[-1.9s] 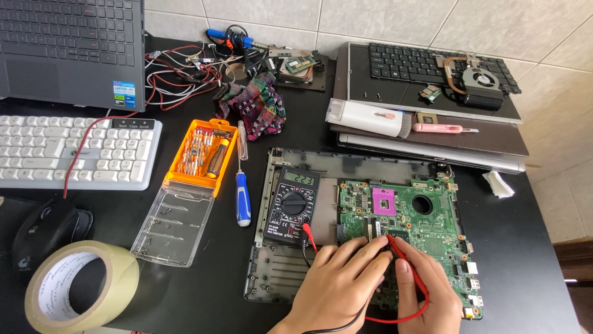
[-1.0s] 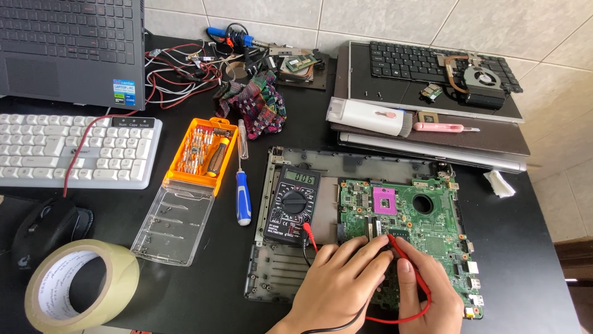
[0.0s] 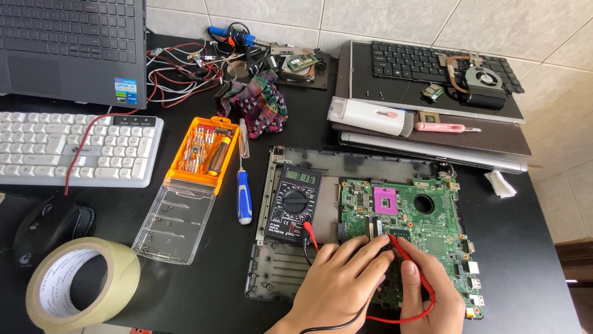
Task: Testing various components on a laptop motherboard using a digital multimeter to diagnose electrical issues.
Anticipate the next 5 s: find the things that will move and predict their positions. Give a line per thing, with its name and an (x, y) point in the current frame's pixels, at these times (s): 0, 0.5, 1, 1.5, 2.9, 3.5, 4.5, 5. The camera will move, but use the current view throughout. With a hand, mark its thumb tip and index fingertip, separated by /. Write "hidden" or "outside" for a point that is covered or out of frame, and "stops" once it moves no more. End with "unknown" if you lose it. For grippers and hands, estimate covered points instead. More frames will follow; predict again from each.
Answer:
red multimeter probe: (400, 250) (402, 251) (402, 252) (402, 252) (400, 253) (401, 254) (415, 273) (415, 276)
right hand: (406, 260)/(399, 242) (408, 261)/(400, 244) (409, 261)/(400, 245) (407, 261)/(400, 245) (398, 262)/(401, 244) (398, 262)/(399, 245) (409, 260)/(402, 259) (406, 259)/(402, 263)

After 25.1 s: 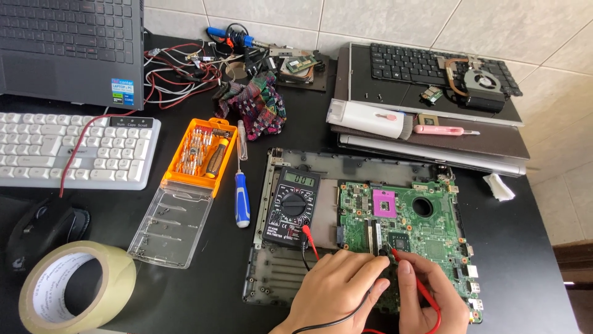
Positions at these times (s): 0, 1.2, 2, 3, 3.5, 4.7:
red multimeter probe: (411, 275) (416, 276) (416, 277) (418, 279) (423, 282) (423, 282)
left hand: (386, 281)/(386, 263) (385, 279)/(387, 271) (387, 280)/(388, 271) (386, 280)/(388, 273) (386, 278)/(387, 273) (390, 283)/(387, 279)
right hand: (403, 264)/(396, 257) (411, 263)/(397, 259) (411, 262)/(398, 260) (413, 264)/(400, 263) (419, 264)/(402, 266) (419, 263)/(402, 266)

